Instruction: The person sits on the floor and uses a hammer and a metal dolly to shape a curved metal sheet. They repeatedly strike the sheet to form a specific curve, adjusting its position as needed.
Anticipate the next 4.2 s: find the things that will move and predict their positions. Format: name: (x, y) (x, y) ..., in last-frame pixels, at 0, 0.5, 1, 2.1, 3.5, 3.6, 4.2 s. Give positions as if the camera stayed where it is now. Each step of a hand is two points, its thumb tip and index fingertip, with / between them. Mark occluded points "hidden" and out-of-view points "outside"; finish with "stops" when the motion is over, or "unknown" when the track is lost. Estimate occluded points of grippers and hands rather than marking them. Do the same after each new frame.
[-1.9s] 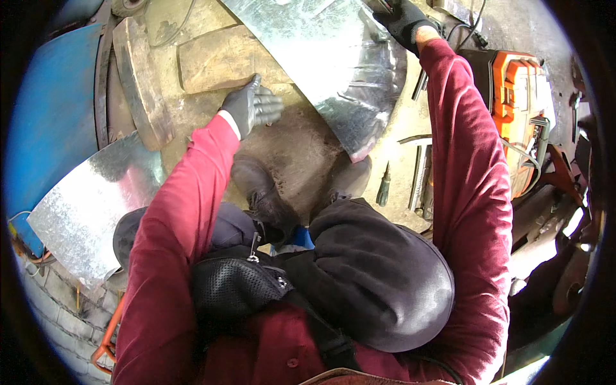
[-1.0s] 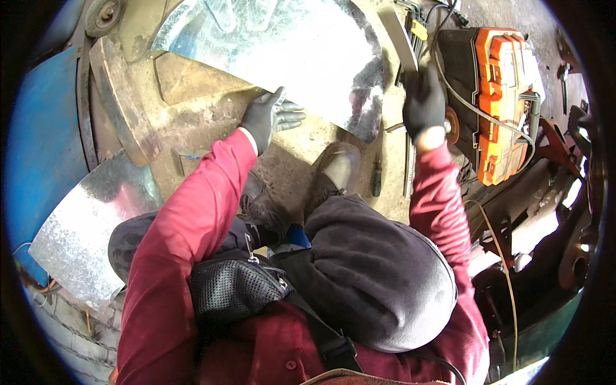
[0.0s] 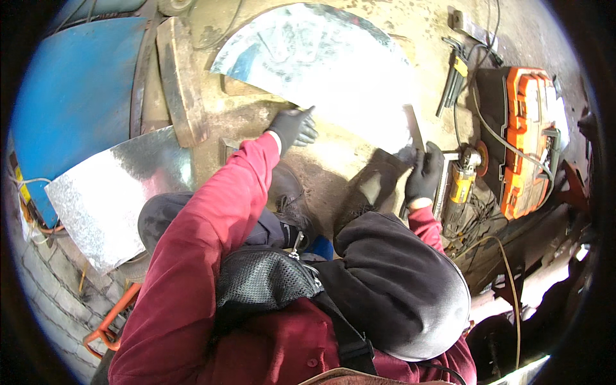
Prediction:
half-round ribbed metal sheet: (322, 72) (331, 75) (342, 78) (326, 59) (314, 65) stops
short flat metal bar: (414, 130) (354, 166) (301, 86) (306, 85) (318, 226) (317, 226) (286, 152)
left hand: (314, 107)/(313, 126) (353, 139)/(361, 142) (313, 102)/(310, 98) (316, 96)/(312, 96) (320, 233)/(318, 234) (319, 234)/(317, 233) (315, 178)/(295, 169)
right hand: (423, 151)/(425, 145) (366, 175)/(360, 163) (402, 160)/(405, 160) (428, 197)/(445, 191) (402, 246)/(409, 243) stops

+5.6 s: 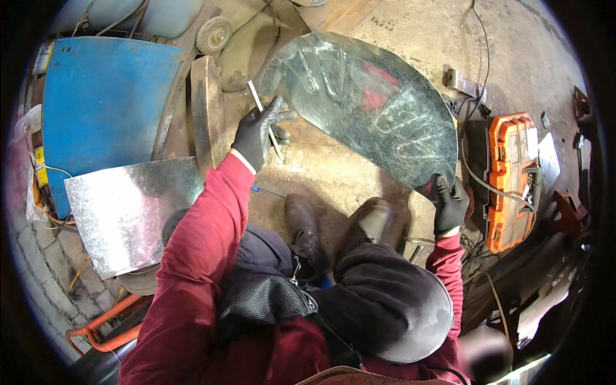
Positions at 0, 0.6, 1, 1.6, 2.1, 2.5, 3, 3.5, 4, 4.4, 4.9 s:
half-round ribbed metal sheet: (366, 106) (380, 117) (340, 152) (343, 150) (352, 124) (356, 123) (348, 129) (350, 152) (335, 143) (339, 137) (341, 136)
short flat metal bar: (265, 119) (266, 113) (269, 145) (283, 159) (303, 172) (288, 97) (288, 104) (294, 175) (300, 186) (307, 170) (263, 162)
left hand: (277, 101)/(282, 106) (271, 85)/(290, 92) (278, 133)/(286, 142) (302, 152)/(295, 158) (316, 166)/(318, 173) (291, 103)/(288, 99) (285, 112)/(277, 107) (297, 180)/(297, 191) (309, 185)/(312, 192) (314, 167)/(314, 170) (248, 164)/(243, 168)
right hand: (441, 178)/(437, 175) (451, 200)/(452, 192) (414, 217)/(401, 201) (405, 211)/(406, 206) (432, 158)/(430, 155) (395, 171)/(393, 172) (405, 140)/(405, 140) (407, 160)/(411, 158) (373, 160)/(382, 146) (373, 176)/(394, 156) (414, 235)/(419, 233)

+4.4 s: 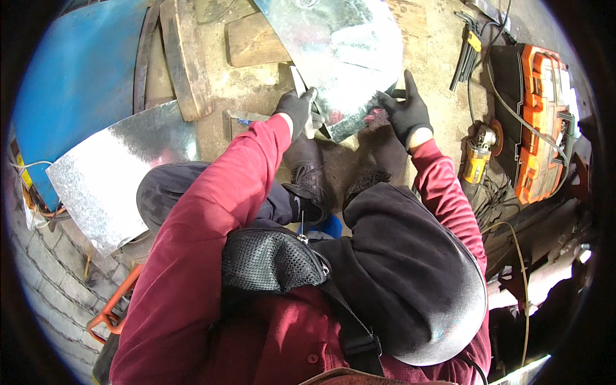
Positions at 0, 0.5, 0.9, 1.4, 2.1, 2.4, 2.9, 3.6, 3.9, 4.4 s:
half-round ribbed metal sheet: (337, 48) (339, 45) (339, 45) (339, 45) (330, 33) (351, 38) (353, 48) (356, 46) (358, 46) (351, 35)
short flat metal bar: (300, 91) (247, 91) stops
metal try square: (241, 117) (257, 116) (252, 119) (260, 116) (223, 114) (246, 78) (362, 59) (361, 32) (366, 25) (370, 36)
green-handled scriber: (422, 178) (422, 178) (422, 178) (427, 173) (404, 65) (428, 91) (438, 99) (429, 63) (426, 59) (422, 62)
left hand: (310, 90)/(311, 95) (237, 100)/(233, 105) (235, 112)/(229, 116) (239, 140)/(232, 124) (207, 119)/(199, 115) (218, 91)/(216, 82) (322, 82)/(316, 75) (337, 65)/(322, 67) (340, 69)/(324, 59) (355, 108)/(357, 74)
right hand: (382, 96)/(406, 75) (433, 170)/(438, 167) (420, 196)/(428, 198) (417, 183)/(425, 176) (377, 68)/(382, 73) (397, 93)/(399, 98) (410, 103)/(409, 107) (409, 79)/(415, 78) (407, 73)/(415, 76) (405, 78)/(414, 83)

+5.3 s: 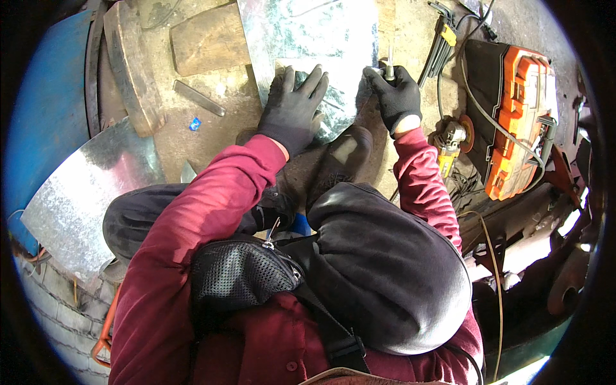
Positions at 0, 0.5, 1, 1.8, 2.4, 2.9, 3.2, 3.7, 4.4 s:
metal try square: (329, 71) (335, 70) (342, 70) (313, 64) (325, 65) (341, 68) (336, 63) (316, 63) (342, 67)
green-handled scriber: (390, 69) (389, 67) (405, 73) (324, 60) (349, 64) (361, 66) (368, 67) (324, 59) (387, 71)
left hand: (320, 113)/(325, 76) (328, 110)/(330, 73) (330, 111)/(331, 74) (328, 109)/(330, 75) (329, 105)/(333, 69) (331, 104)/(335, 68) (329, 104)/(332, 70) (329, 106)/(330, 68) (322, 106)/(329, 72)
right hand: (369, 73)/(379, 77) (367, 72)/(379, 78) (394, 83)/(402, 65) (344, 67)/(338, 59) (375, 76)/(364, 68) (425, 93)/(421, 91) (383, 78)/(381, 71) (342, 68)/(338, 59) (391, 87)/(389, 69)

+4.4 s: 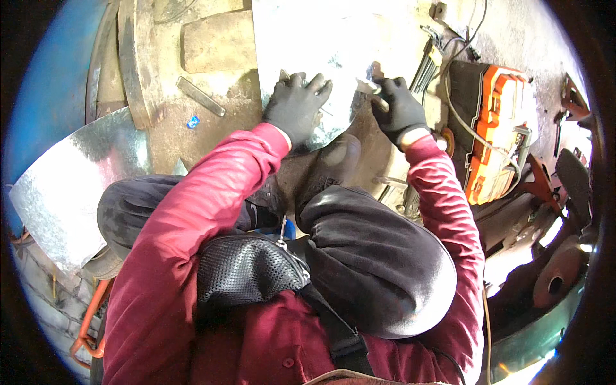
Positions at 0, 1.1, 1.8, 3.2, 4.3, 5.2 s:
metal try square: (339, 79) (305, 40) (317, 64) (326, 67) (332, 72) (313, 86)
green-handled scriber: (378, 85) (375, 95) (368, 98) (367, 96) (373, 97) (325, 91)
left hand: (317, 113)/(327, 83) (299, 77)/(310, 60) (307, 68)/(303, 62) (306, 63)/(304, 60) (313, 74)/(301, 61) (315, 72)/(308, 56)
right hand: (381, 100)/(380, 83) (367, 103)/(367, 98) (357, 103)/(364, 99) (356, 102)/(364, 99) (365, 104)/(376, 93) (331, 114)/(332, 102)

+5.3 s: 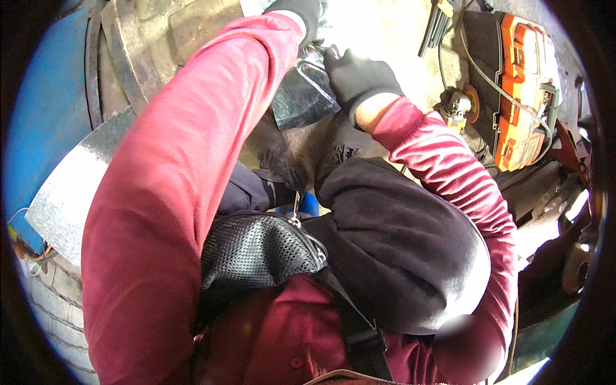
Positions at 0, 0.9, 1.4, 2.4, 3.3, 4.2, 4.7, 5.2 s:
half-round ribbed metal sheet: (322, 43) (322, 43) (322, 43) (322, 43) (322, 43) (322, 43) (289, 3) (311, 11)
metal try square: (318, 48) (334, 51) (329, 49) (324, 45) (317, 43) (219, 82) stops
green-handled scriber: (329, 50) (365, 69) (348, 61) (403, 105) (333, 52) (400, 79) (408, 87) hidden
left hand: (316, 34)/(306, 20) (315, 34)/(306, 16) (315, 36)/(304, 17) (313, 34)/(303, 16) (315, 37)/(304, 19) (205, 101)/(195, 101) (286, 77)/(277, 72) (160, 64)/(127, 70)
right hand: (340, 75)/(341, 63) (381, 93)/(376, 74) (363, 85)/(358, 67) (412, 117)/(406, 99) (348, 77)/(345, 63) (400, 91)/(407, 84) (368, 80)/(374, 70) (416, 54)/(408, 64)

